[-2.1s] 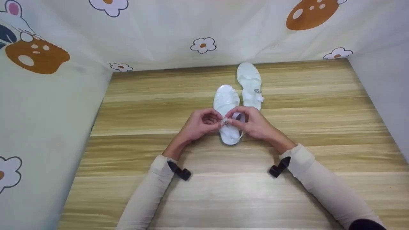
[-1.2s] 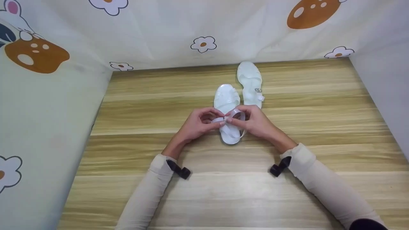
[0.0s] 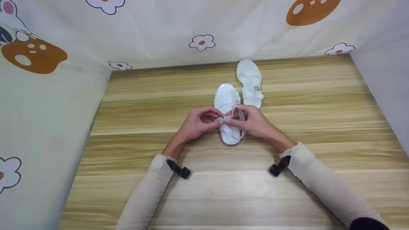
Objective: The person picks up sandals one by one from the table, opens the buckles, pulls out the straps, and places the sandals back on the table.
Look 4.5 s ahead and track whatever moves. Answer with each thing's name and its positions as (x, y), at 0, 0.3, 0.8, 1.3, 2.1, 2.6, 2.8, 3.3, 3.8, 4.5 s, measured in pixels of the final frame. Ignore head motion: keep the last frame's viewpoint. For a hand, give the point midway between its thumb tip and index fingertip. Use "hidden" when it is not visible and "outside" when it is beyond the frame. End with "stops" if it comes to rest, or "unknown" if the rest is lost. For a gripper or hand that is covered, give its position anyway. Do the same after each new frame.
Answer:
left hand: (220, 121) (220, 121) (219, 121) (219, 121) (220, 122) (219, 122) (219, 122) (219, 121) (217, 120) (212, 113)
right hand: (223, 122) (224, 123) (227, 124) (226, 123) (225, 124) (225, 121) (225, 122) (227, 119) (233, 113) (237, 117)

